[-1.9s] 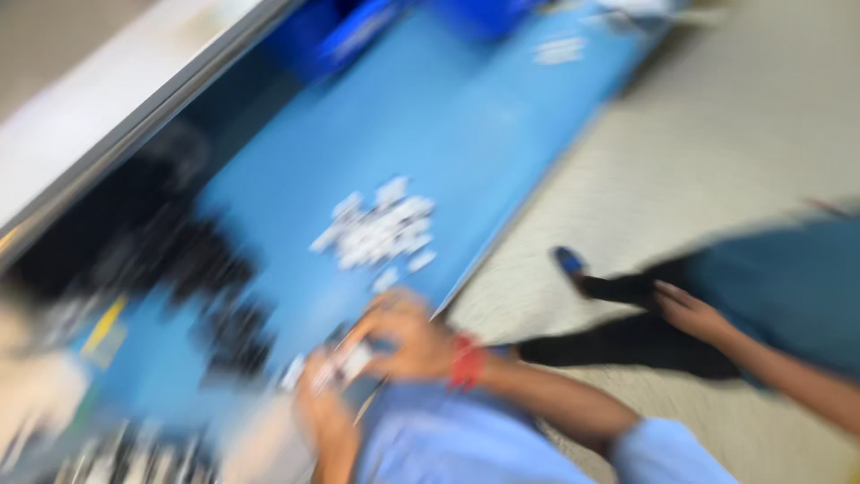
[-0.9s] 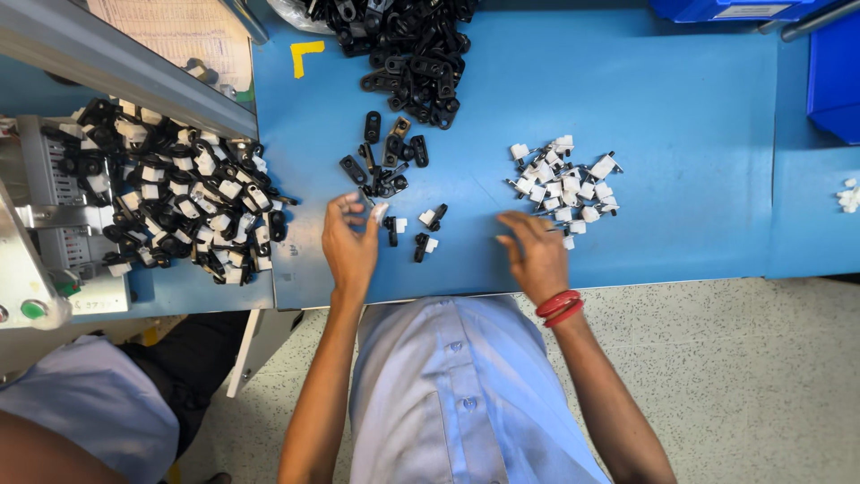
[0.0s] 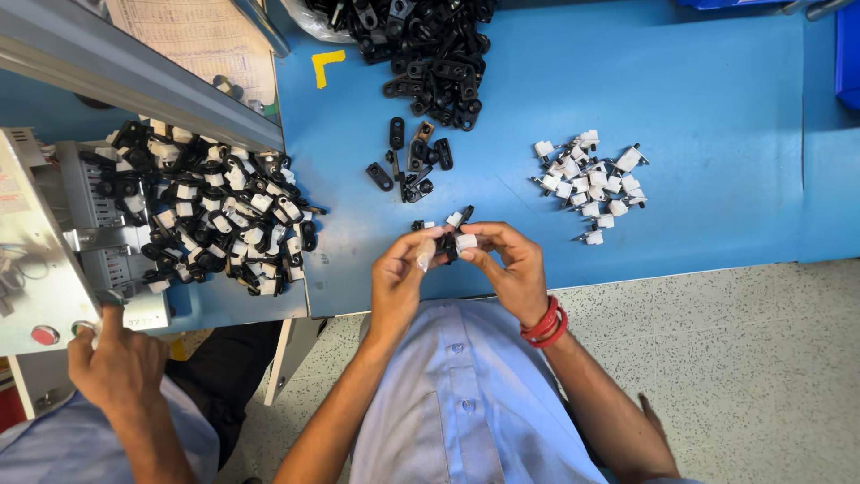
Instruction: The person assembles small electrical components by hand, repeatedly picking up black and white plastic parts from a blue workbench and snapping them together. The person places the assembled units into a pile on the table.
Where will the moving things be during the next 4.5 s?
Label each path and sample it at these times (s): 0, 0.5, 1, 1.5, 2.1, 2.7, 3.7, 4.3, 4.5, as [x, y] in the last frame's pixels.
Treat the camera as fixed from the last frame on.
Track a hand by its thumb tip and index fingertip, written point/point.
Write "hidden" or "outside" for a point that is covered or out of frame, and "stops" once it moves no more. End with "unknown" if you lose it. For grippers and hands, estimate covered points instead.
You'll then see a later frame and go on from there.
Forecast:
black oval plastic plate: [446, 246] [453, 304] [457, 269] [487, 282] [486, 275] [492, 286] [487, 279] [433, 231] [419, 219]
white switch block: [466, 243] [480, 303] [471, 273] [497, 291] [507, 286] [498, 312] [494, 299] hidden hidden
white switch block: [594, 237] [594, 237] [594, 237] [594, 237] [594, 237] [594, 237] [594, 237] [576, 239] [574, 239]
left hand: [431, 249]/[437, 233] [445, 283]/[469, 295] [456, 286]/[444, 283] [480, 292]/[485, 284] [459, 277]/[474, 274] [464, 282]/[476, 274] [466, 286]/[476, 273] [414, 251]/[412, 227] [427, 235]/[423, 215]
right hand: [464, 254]/[464, 226] [487, 302]/[478, 297] [479, 280]/[466, 253] [484, 300]/[502, 280] [489, 285]/[516, 273] [482, 337]/[495, 295] [474, 327]/[501, 283] [540, 255]/[566, 222] [553, 253]/[570, 230]

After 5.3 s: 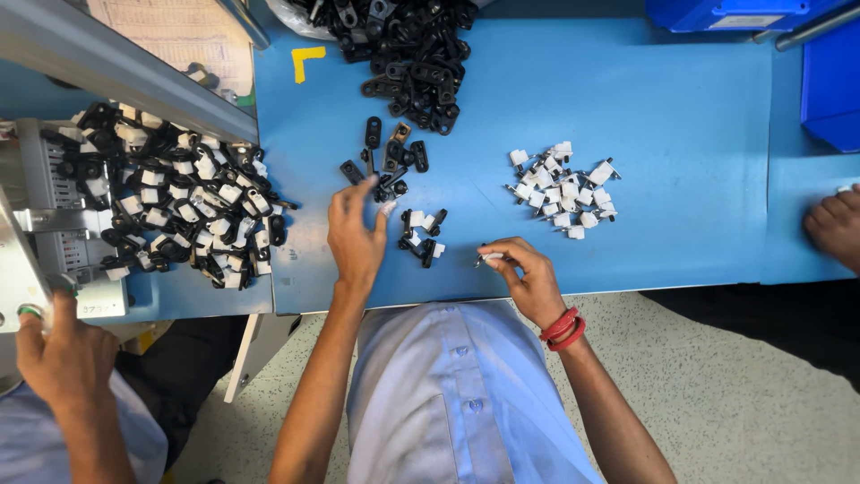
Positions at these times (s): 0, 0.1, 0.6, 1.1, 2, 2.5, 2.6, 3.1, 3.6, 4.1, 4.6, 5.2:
black oval plastic plate: [382, 192] [381, 194] [396, 210] [415, 231] [483, 241] [494, 255] [497, 253] [489, 256] [475, 271] [470, 276] [484, 261] [480, 220]
white switch block: [492, 255] [484, 252] [495, 245] [515, 234] [525, 233] [525, 257] [526, 253] [517, 258] [499, 292] [479, 303] [489, 276] [473, 224]
left hand: [383, 211]/[374, 184] [379, 211]/[383, 186] [395, 212]/[389, 188] [439, 233]/[442, 214] [464, 266]/[468, 251] [475, 274]/[479, 271] [468, 271]/[474, 261] [467, 267]/[475, 262] [466, 275]/[467, 272] [462, 294]/[473, 271] [463, 280]/[471, 259] [394, 219]/[394, 192]
right hand: [490, 261]/[483, 249] [484, 261]/[488, 240] [485, 254]/[489, 232] [490, 254]/[490, 232] [490, 255]/[495, 227] [483, 281]/[505, 257] [487, 278]/[515, 259] [492, 273]/[509, 261] [468, 322]/[490, 285] [464, 333]/[484, 289] [466, 310]/[500, 267] [476, 256]/[486, 228]

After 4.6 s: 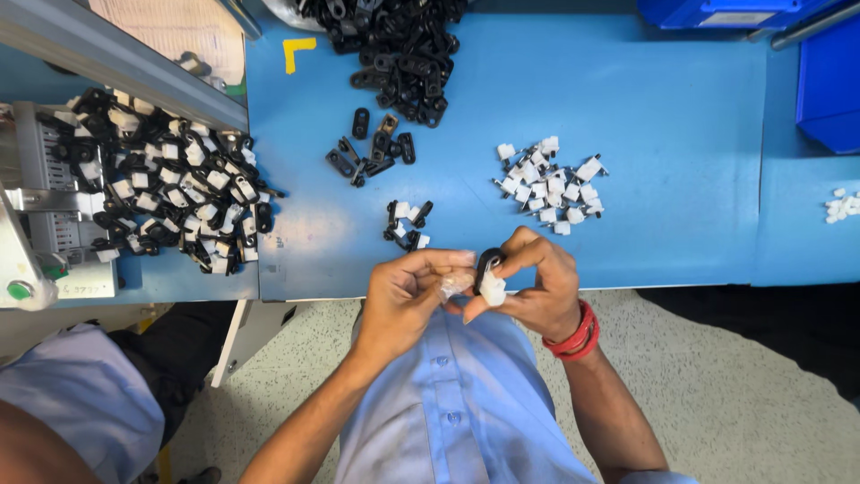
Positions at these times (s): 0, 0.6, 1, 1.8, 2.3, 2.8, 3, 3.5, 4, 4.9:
black oval plastic plate: [486, 265] [487, 216] [465, 237] stops
white switch block: [493, 288] [478, 221] [455, 241] stops
black oval plastic plate: [360, 173] [360, 173] [413, 213] [448, 292] [484, 263] [460, 321] [462, 275] [481, 284] [492, 278] [482, 299]
white switch block: hidden hidden hidden [465, 245] [485, 257] [465, 302] [471, 269] [489, 294] [501, 290] [495, 319]
left hand: [462, 280]/[471, 258] [394, 213]/[395, 185] [407, 220]/[395, 204] [447, 266]/[457, 231] [446, 269]/[455, 239] [440, 290]/[445, 281] [442, 282]/[436, 270] [464, 286]/[469, 287] [460, 278]/[470, 274] [449, 283]/[462, 278]
right hand: [464, 311]/[501, 268] [476, 253]/[487, 226] [521, 197]/[529, 181] [463, 244]/[485, 238] [476, 262]/[477, 238] [476, 299]/[465, 284] [471, 271]/[469, 246] [469, 303]/[491, 279] [476, 292]/[508, 270] [471, 338]/[488, 301]

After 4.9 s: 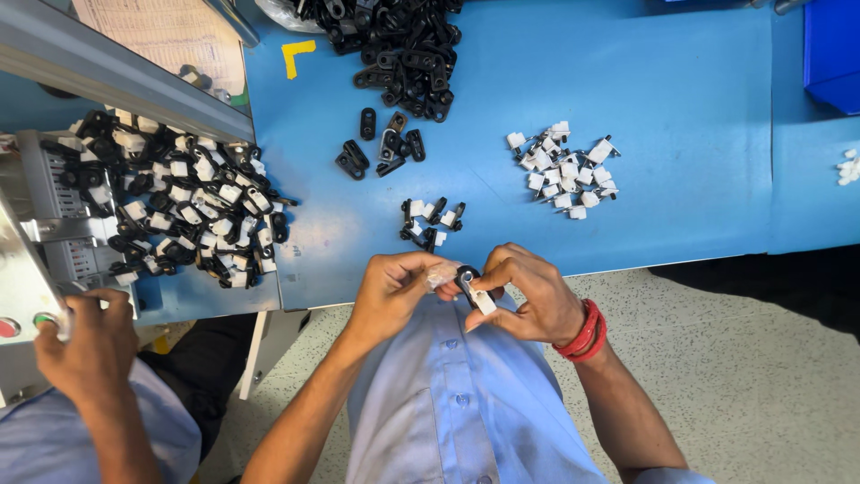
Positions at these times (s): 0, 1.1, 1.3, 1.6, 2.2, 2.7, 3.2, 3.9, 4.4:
black oval plastic plate: [468, 281] [487, 241] [442, 246] [438, 237] [429, 231] [429, 231] [429, 231] [429, 231] hidden
white switch block: [484, 301] [472, 237] [428, 245] [426, 236] [418, 231] [418, 231] [418, 231] [418, 231] hidden
black oval plastic plate: [390, 167] [390, 167] [390, 167] [390, 167] [342, 169] [424, 247] [413, 257] [438, 302] [443, 268]
white switch block: hidden hidden hidden hidden [525, 195] [451, 239] [438, 253] [443, 284] [457, 284]
left hand: [443, 272]/[456, 266] [382, 265]/[384, 232] [340, 262]/[333, 239] [336, 249]/[326, 225] [341, 185]/[329, 174] [415, 263]/[416, 225] [414, 267]/[407, 244] [423, 287]/[422, 276] [436, 289]/[437, 263]
right hand: [467, 325]/[482, 287] [468, 253]/[481, 225] [434, 260]/[444, 236] [446, 248]/[450, 234] [505, 212]/[519, 199] [468, 249]/[466, 244] [442, 269]/[456, 236] [450, 287]/[442, 270] [443, 301]/[455, 266]

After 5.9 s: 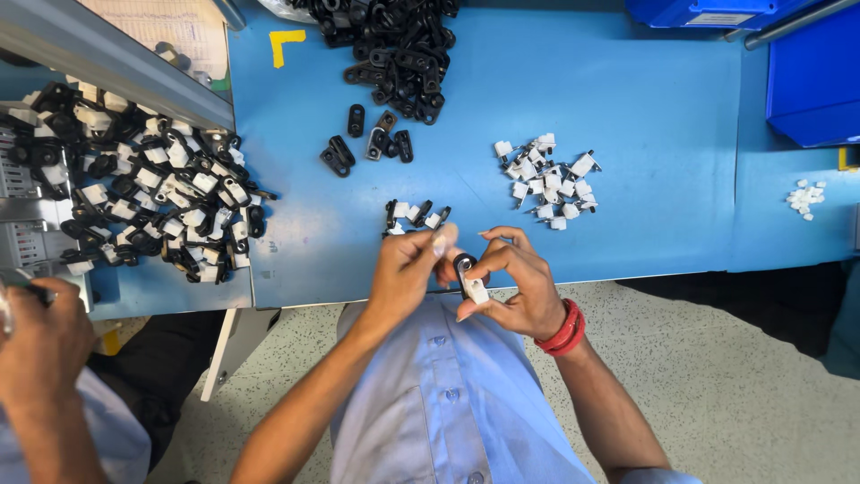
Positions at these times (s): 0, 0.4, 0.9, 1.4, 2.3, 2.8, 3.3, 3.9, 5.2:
black oval plastic plate: [465, 272] [477, 256] [448, 240] [434, 171] hidden hidden hidden hidden hidden
white switch block: [476, 289] [486, 276] [468, 242] [444, 180] hidden hidden hidden hidden hidden
black oval plastic plate: [335, 163] [335, 163] [335, 163] [335, 163] [335, 163] [317, 183] [390, 240] [412, 297] [495, 253]
white switch block: hidden hidden hidden hidden hidden [493, 171] [432, 234] [449, 300] [495, 270]
left hand: [451, 242]/[459, 258] [453, 268]/[468, 239] [440, 268]/[448, 235] [399, 290]/[400, 260] [355, 178]/[312, 126] [321, 188]/[300, 169] [400, 236]/[392, 199] [411, 272]/[441, 288] [455, 273]/[460, 266]
right hand: [456, 317]/[473, 276] [465, 303]/[488, 259] [468, 255]/[462, 228] [435, 198]/[432, 174] [487, 201]/[491, 189] [496, 183]/[502, 160] [450, 243]/[434, 223] [453, 299]/[440, 292] [472, 287]/[516, 258]

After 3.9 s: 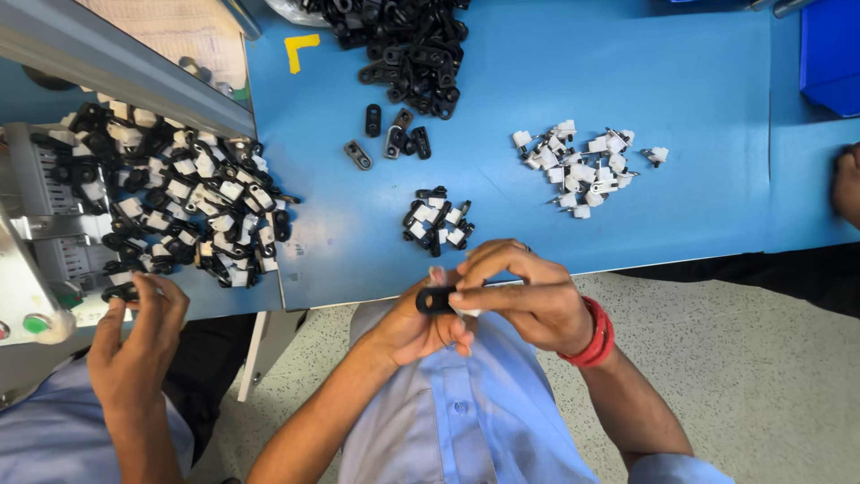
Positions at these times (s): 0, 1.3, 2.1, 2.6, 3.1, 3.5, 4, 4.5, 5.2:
black oval plastic plate: [438, 300] [514, 260] [486, 283] [498, 275] [512, 261] [464, 285] [451, 192] hidden hidden
white switch block: [469, 307] [515, 277] [485, 313] [494, 299] [506, 288] [477, 282] [452, 195] hidden hidden
bunch of black and white assembled units: [437, 221] [437, 221] [437, 221] [437, 221] [437, 221] [437, 221] [437, 221] [419, 253] [108, 269]
left hand: [431, 279]/[461, 295] [475, 280]/[479, 274] [463, 283]/[466, 279] [460, 282]/[476, 265] [466, 275]/[480, 255] [437, 296]/[446, 261] [427, 273]/[413, 228] [447, 280]/[424, 205] [259, 260]/[176, 212]
right hand: [473, 305]/[460, 298] [492, 294]/[536, 266] [469, 334]/[489, 298] [474, 323]/[504, 285] [477, 312]/[515, 271] [476, 295]/[467, 273] [473, 221]/[459, 174] [441, 268]/[432, 205] [227, 257]/[157, 192]

